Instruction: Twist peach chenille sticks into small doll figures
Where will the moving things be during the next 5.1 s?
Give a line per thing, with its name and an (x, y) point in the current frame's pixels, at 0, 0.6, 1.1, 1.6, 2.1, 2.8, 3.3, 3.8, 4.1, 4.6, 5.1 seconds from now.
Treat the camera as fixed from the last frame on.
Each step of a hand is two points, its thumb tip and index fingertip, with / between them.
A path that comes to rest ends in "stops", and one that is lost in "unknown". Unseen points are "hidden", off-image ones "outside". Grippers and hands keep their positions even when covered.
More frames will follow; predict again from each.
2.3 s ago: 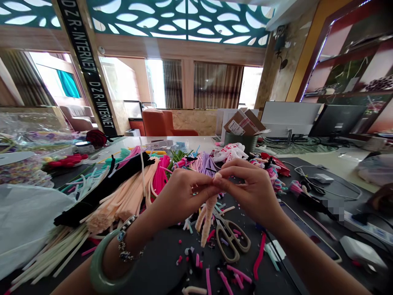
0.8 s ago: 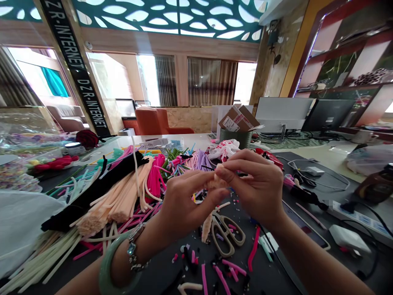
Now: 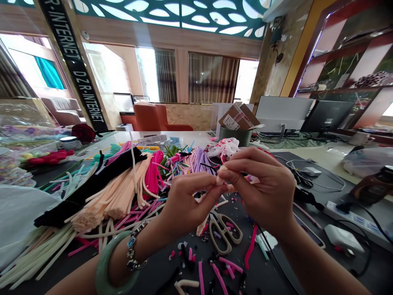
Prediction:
peach chenille doll figure: (210, 197) (210, 190) (208, 188) (215, 189) (212, 181) (203, 170) (205, 171) (203, 169) (206, 168) (208, 167) (211, 172)
left hand: (225, 187)/(224, 195) (223, 187)/(222, 184) (219, 185)/(218, 182) (225, 191)/(223, 185) (217, 178)/(220, 185) (209, 167)/(211, 173) (212, 169)/(211, 179) (210, 168)/(215, 170) (212, 170)/(214, 175) (208, 175)/(204, 173) (211, 169)/(216, 177)
right hand: (221, 168)/(220, 175) (223, 158)/(221, 164) (226, 157)/(222, 153) (231, 153)/(230, 160) (229, 149)/(227, 157) (216, 164)/(221, 180) (211, 169)/(209, 181) (208, 165)/(205, 177) (208, 165)/(204, 166) (206, 174)/(200, 163) (214, 169)/(204, 162)

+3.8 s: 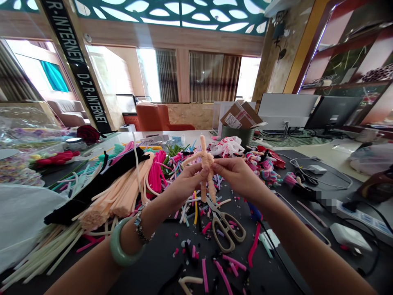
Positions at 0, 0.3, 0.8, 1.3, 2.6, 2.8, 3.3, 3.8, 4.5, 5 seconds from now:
peach chenille doll figure: (205, 167) (208, 167) (210, 166) (213, 171) (195, 158) (195, 158) (195, 158) (195, 159) (196, 164) (203, 170)
short peach chenille piece: hidden hidden hidden hidden hidden hidden hidden hidden (216, 195) (211, 187)
left hand: (212, 166)/(217, 169) (214, 169)/(216, 173) (210, 174)/(206, 172) (213, 167)/(218, 175) (205, 163)/(198, 171) (205, 162)/(199, 170) (205, 164)/(201, 168) (204, 167)/(200, 173) (205, 167)/(199, 182) (212, 176)/(213, 181)
right hand: (210, 164)/(207, 175) (210, 163)/(206, 164) (208, 172)/(202, 162) (216, 167)/(206, 161) (225, 195)/(221, 191) (225, 197)/(221, 195) unknown

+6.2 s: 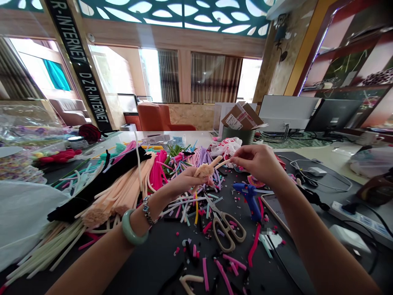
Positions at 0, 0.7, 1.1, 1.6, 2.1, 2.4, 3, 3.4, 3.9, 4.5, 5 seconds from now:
short peach chenille piece: (223, 163) (228, 173) (222, 168) (217, 164) hidden hidden hidden hidden hidden hidden hidden
left hand: (212, 179)/(213, 183) (210, 175)/(209, 172) (211, 175)/(209, 168) (208, 171)/(210, 166) (210, 170)/(211, 172) (211, 172)/(212, 172) (211, 176)/(207, 162) (211, 178)/(207, 171) (209, 175)/(206, 170) (209, 173)/(207, 170) (206, 175)/(205, 172)
right hand: (232, 159)/(234, 162) (230, 163)/(230, 159) (225, 167)/(223, 165) (219, 162)/(226, 163) (213, 169)/(214, 168) (214, 168)/(209, 169) (214, 171)/(207, 172) (212, 173)/(207, 175) (211, 173)/(210, 178) (211, 173)/(210, 178) (206, 175)/(205, 181)

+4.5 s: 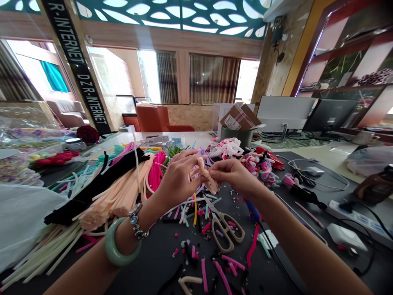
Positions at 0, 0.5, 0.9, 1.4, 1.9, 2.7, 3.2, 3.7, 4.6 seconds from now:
peach chenille doll figure: (206, 176) (202, 177) (201, 176) (201, 176) (200, 174) (200, 175) (199, 177) (198, 179) (199, 171)
left hand: (207, 174)/(204, 171) (203, 176)/(203, 173) (205, 176)/(201, 177) (206, 174)/(201, 172) (202, 173)/(199, 173) (204, 177)/(200, 177) (201, 180)/(193, 181) (205, 187)/(191, 184) (205, 178)/(207, 179)
right hand: (208, 173)/(208, 179) (204, 176)/(203, 182) (205, 178)/(203, 181) (208, 172)/(207, 180) (208, 168)/(210, 180) (206, 174)/(207, 181) (207, 175)/(206, 183) (205, 180)/(200, 180) (207, 167)/(207, 172)

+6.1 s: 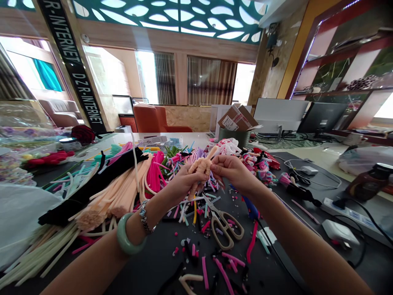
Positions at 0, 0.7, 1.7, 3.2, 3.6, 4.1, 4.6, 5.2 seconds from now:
peach chenille doll figure: (203, 168) (196, 178) (219, 197) (227, 196) (224, 192) (224, 191) (223, 194) (220, 195)
left hand: (210, 177)/(207, 177) (183, 147)/(189, 150) (226, 204)/(219, 204) (230, 196)/(228, 198) (225, 189)/(225, 192) (224, 189)/(228, 189) (223, 191)/(226, 193) (222, 192)/(224, 195)
right hand: (209, 166)/(213, 171) (202, 178)/(209, 182) (226, 201)/(230, 207) (230, 201)/(226, 204) (225, 204)/(223, 211) (225, 202)/(224, 211) (221, 205)/(221, 207) (233, 198)/(231, 205)

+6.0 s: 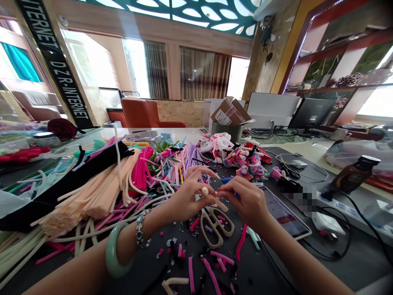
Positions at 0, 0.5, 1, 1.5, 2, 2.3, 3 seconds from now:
peach chenille doll figure: (212, 198) (212, 199) (207, 186) (208, 187) (210, 189) (210, 192) (210, 188)
left hand: (218, 200)/(218, 201) (217, 197)/(214, 196) (214, 186)/(210, 185) (211, 185)/(208, 189) (207, 186)/(212, 189) (210, 190)/(214, 194) (213, 188)/(212, 189)
right hand: (219, 192)/(220, 195) (220, 186)/(222, 193) (215, 195)/(215, 205) (210, 195)/(211, 205) (215, 197)/(219, 210) (219, 192)/(220, 202) (217, 185)/(222, 200)

